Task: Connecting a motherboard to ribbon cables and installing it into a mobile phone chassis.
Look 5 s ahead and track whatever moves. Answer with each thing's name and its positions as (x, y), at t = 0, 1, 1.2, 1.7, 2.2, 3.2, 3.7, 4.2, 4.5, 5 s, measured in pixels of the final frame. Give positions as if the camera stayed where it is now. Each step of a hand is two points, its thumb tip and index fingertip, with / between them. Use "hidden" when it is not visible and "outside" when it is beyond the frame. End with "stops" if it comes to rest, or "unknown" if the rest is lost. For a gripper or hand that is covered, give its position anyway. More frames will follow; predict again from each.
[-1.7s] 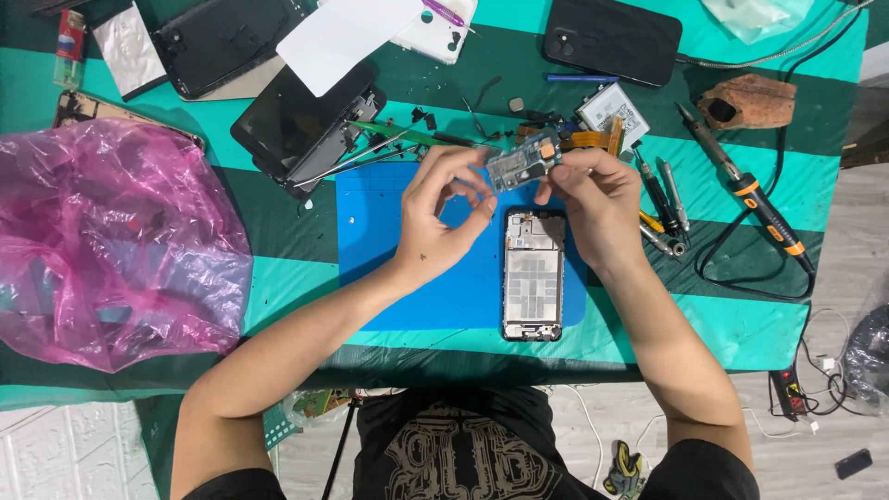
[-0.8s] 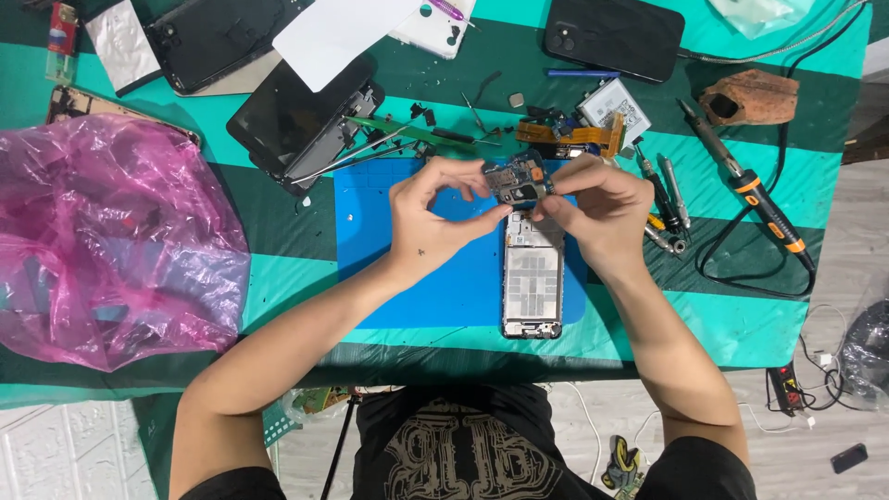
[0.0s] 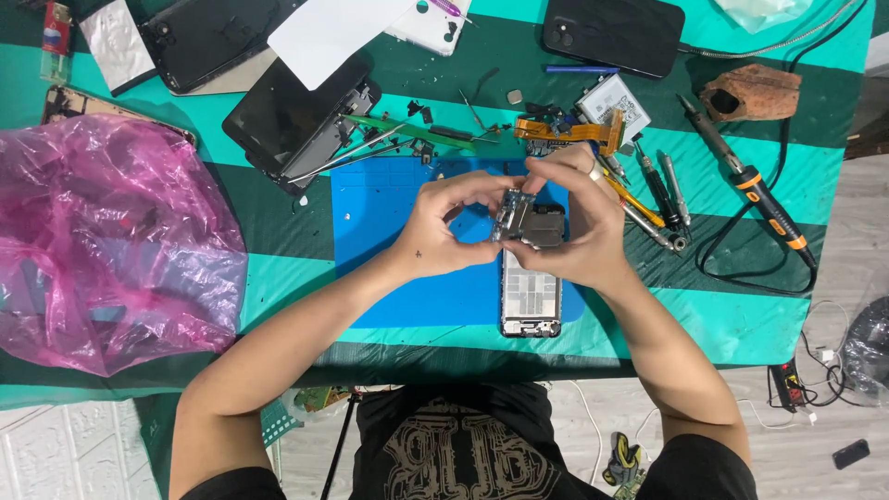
blue phone motherboard: (514, 215) (532, 222) stops
left hand: (508, 234)/(516, 178) (478, 183)/(496, 186) (503, 237)/(514, 199) (514, 241)/(526, 204) (512, 242)/(533, 202) (512, 239)/(537, 192) (509, 239)/(535, 197) (509, 236)/(530, 203) (498, 221)/(524, 202) (492, 222)/(532, 215)
right hand: (497, 235)/(529, 160) (540, 238)/(539, 197) (547, 239)/(546, 198) (541, 243)/(542, 210) (542, 243)/(537, 211) (546, 233)/(536, 214) (567, 236)/(561, 205) (558, 232)/(551, 204) (544, 238)/(544, 206) (530, 231)/(531, 230)

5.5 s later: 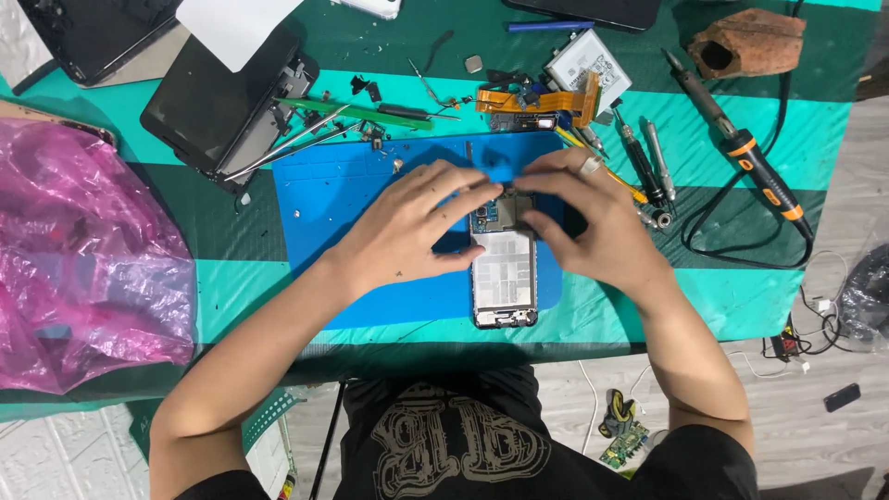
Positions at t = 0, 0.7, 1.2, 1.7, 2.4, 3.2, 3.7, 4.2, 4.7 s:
blue phone motherboard: (501, 212) (511, 193) (515, 196) (501, 223) (509, 211) (515, 215) (515, 219) (516, 228) (515, 231)
open phone chassis: (503, 260) (495, 239) (500, 237) (495, 262) (499, 254) (498, 259) (497, 259) (496, 265) (495, 268)
left hand: (479, 242)/(500, 190) (483, 223)/(453, 137) (480, 220)/(479, 188) (468, 205)/(480, 196) (492, 251)/(498, 178) (495, 235)/(497, 190) (488, 231)/(492, 213) (482, 225)/(487, 225) (485, 237)/(491, 225)
right hand: (522, 211)/(511, 187) (515, 221)/(528, 163) (520, 220)/(529, 190) (509, 239)/(513, 221) (537, 212)/(535, 209) (529, 214)/(532, 218) (516, 227)/(524, 220) (514, 235)/(524, 225) (513, 237)/(523, 229)

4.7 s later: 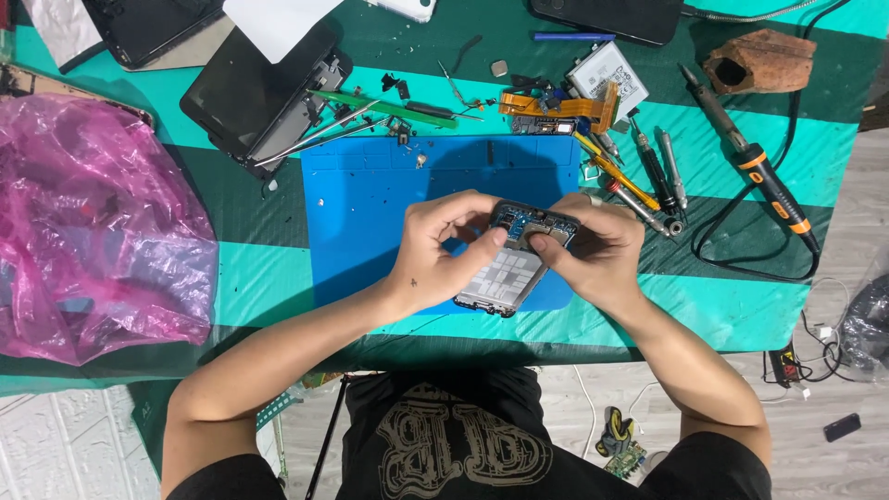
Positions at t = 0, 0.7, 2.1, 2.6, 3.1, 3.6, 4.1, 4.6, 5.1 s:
blue phone motherboard: (533, 226) (531, 231) (531, 216) (537, 223) (536, 228) (531, 222) (499, 203) (506, 209) (506, 209)
open phone chassis: (513, 261) (509, 264) (512, 254) (514, 265) (516, 271) (509, 269) (461, 242) stops
left hand: (505, 229)/(512, 218) (502, 216)/(505, 221) (504, 220)/(507, 212) (506, 235)/(517, 227) (505, 236)/(512, 232) (498, 224)/(499, 230) (479, 186)/(486, 176) (492, 66)/(493, 65) (507, 48)/(506, 58)
right hand: (529, 234)/(540, 226) (526, 239)/(536, 231) (532, 226)/(540, 220) (524, 232)/(534, 213) (515, 234)/(532, 219) (513, 229)/(526, 196) (644, 151)/(655, 139) (394, 475)/(350, 446) (324, 492)/(277, 471)

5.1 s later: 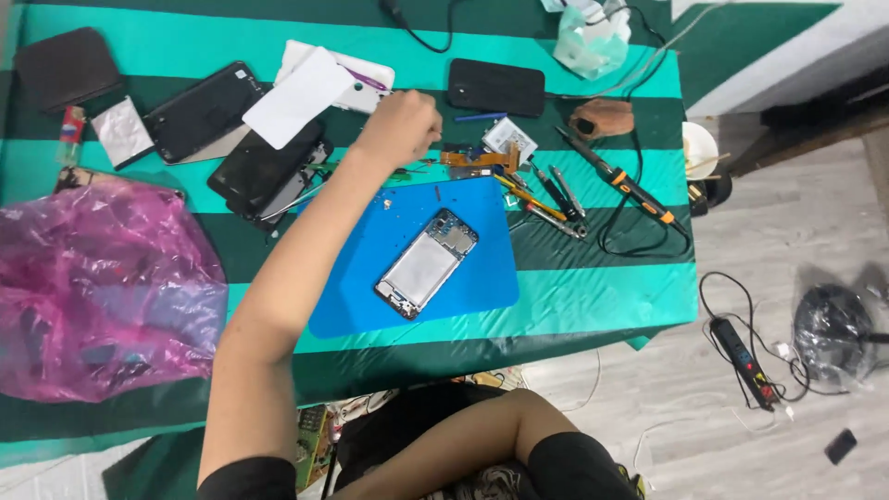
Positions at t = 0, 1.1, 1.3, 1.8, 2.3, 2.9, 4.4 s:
left hand: (434, 128)/(434, 135) (432, 163)/(432, 159) (435, 165)/(437, 161) (442, 164)/(449, 159) (447, 169)/(454, 164) (446, 163)/(455, 160) (428, 162)/(436, 162)
right hand: outside (434, 172)/(428, 151) (437, 170)/(434, 161) (445, 163)/(446, 154) (450, 167)/(455, 156) (447, 179)/(448, 163) (505, 143)/(482, 140)

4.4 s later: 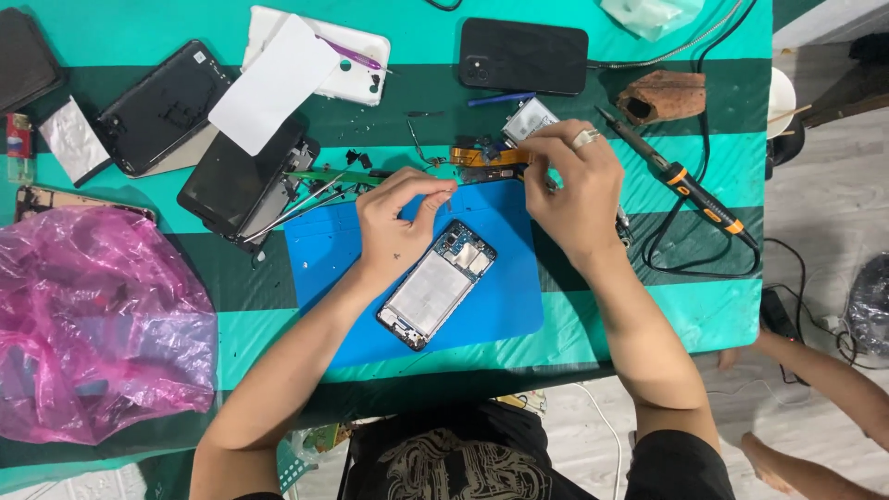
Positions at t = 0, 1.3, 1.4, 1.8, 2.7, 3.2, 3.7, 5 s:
silver metal tweezers: (294, 210) (294, 210) (294, 210) (294, 210) (294, 210) (317, 196) (413, 227) (471, 197)
left hand: (446, 185)/(456, 186) (429, 168)/(435, 157) (431, 169)/(436, 159) (448, 196)/(462, 189) (374, 167)/(375, 154) (323, 207)/(329, 172) (406, 208)/(394, 164) (446, 193)/(430, 178)
right hand: (544, 155)/(515, 153) (562, 179)/(561, 178) (562, 186)/(560, 184) (592, 161)/(586, 167) (539, 173)/(537, 177) (535, 174)/(530, 181) (466, 222)/(454, 186) (463, 201)/(462, 184)

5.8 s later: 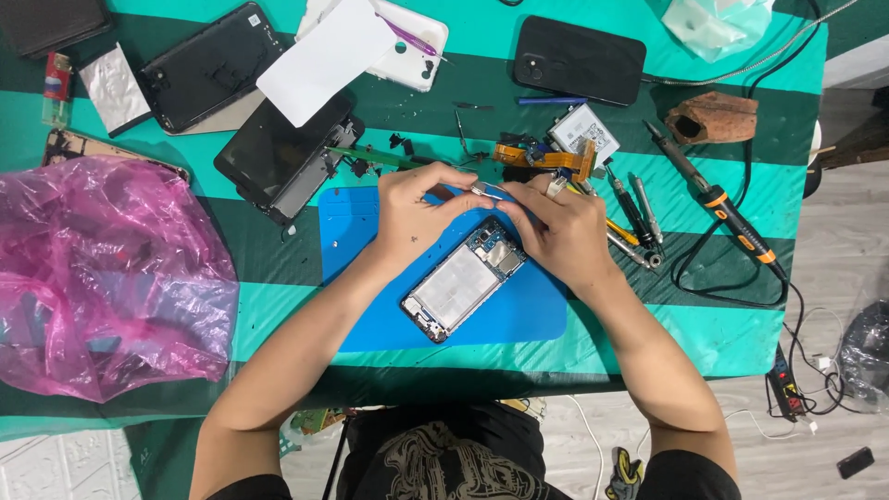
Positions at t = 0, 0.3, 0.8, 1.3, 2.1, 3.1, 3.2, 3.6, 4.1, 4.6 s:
left hand: (489, 192)/(478, 175) (493, 196)/(484, 175) (486, 195)/(486, 176) (482, 183)/(487, 162) (481, 187)/(485, 167) (479, 194)/(486, 169) (479, 194)/(486, 169) (480, 192)/(485, 167) (481, 192)/(487, 167) (478, 181)/(488, 159)
right hand: (505, 199)/(503, 188) (509, 199)/(507, 190) (505, 197)/(505, 187) (509, 197)/(509, 184) (515, 190)/(509, 179) (511, 193)/(505, 193) (509, 192)/(505, 193) (509, 193)/(501, 189) (505, 193)/(501, 191) (511, 187)/(516, 172)

